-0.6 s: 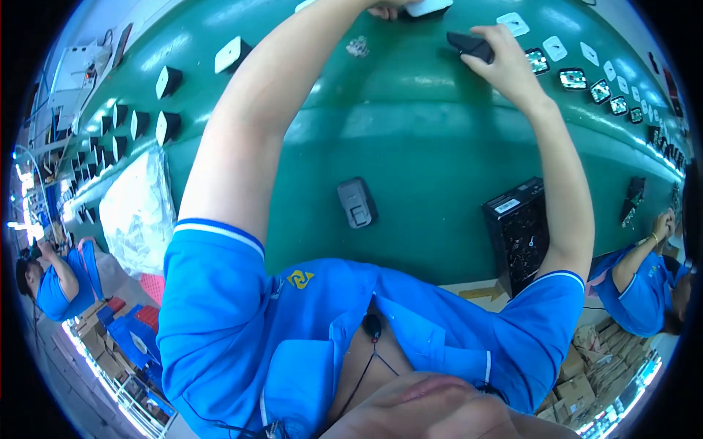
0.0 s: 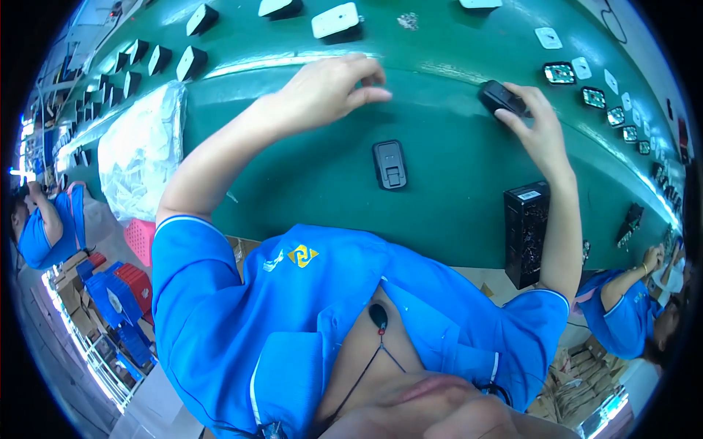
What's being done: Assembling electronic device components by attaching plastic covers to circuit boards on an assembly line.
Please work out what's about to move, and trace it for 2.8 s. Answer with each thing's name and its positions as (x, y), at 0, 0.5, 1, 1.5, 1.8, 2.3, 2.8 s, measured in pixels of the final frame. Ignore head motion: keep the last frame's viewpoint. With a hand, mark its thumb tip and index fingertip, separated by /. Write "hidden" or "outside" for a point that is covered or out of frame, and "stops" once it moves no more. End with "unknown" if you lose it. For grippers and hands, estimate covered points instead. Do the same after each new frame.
black plastic device housing: (502, 100) (531, 113) (573, 97) (484, 52) (479, 52) (473, 52) hidden
flat white plastic cover: (548, 37) (552, 40) (499, 53) hidden hidden hidden hidden
left hand: (388, 80)/(381, 66) (538, 48)/(543, 39) (479, 51)/(490, 40) (450, 37)/(477, 30) (444, 38)/(473, 36) (441, 49)/(469, 43) (438, 73)/(450, 62)
right hand: (505, 109)/(509, 88) (532, 130)/(538, 101) (572, 114)/(581, 90) (493, 59)/(493, 38) (489, 57)/(489, 38) (483, 64)/(480, 40) (469, 61)/(468, 38)

